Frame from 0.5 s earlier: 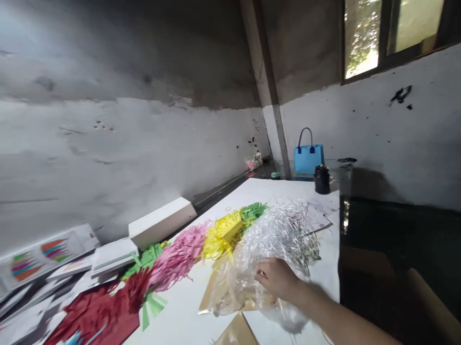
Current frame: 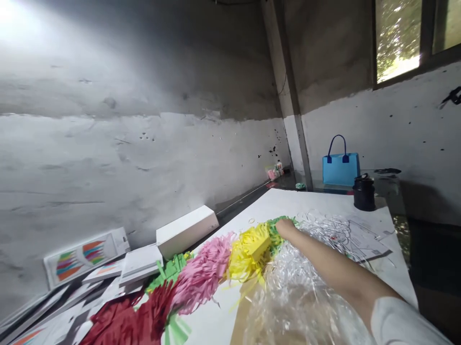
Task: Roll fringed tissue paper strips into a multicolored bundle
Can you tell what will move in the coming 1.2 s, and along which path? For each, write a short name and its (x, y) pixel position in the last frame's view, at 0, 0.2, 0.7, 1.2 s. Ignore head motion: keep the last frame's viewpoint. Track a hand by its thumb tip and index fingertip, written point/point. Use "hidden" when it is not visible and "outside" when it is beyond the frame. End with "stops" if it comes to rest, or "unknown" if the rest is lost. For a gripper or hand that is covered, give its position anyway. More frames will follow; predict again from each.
stack of green fringed tissue: (281, 230) (278, 231) (271, 233) (272, 222)

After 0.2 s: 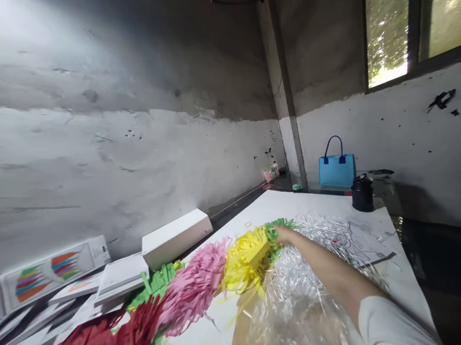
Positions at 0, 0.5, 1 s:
stack of green fringed tissue: (277, 235) (270, 237) (271, 225)

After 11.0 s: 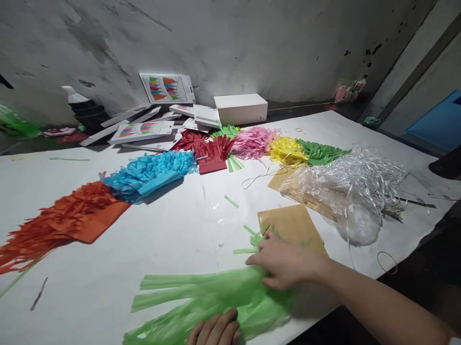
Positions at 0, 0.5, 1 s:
green fringed tissue sheet: (223, 299) (230, 291) (234, 287)
right hand: (263, 279)/(251, 265) (262, 303)/(252, 302) (260, 264)/(262, 271)

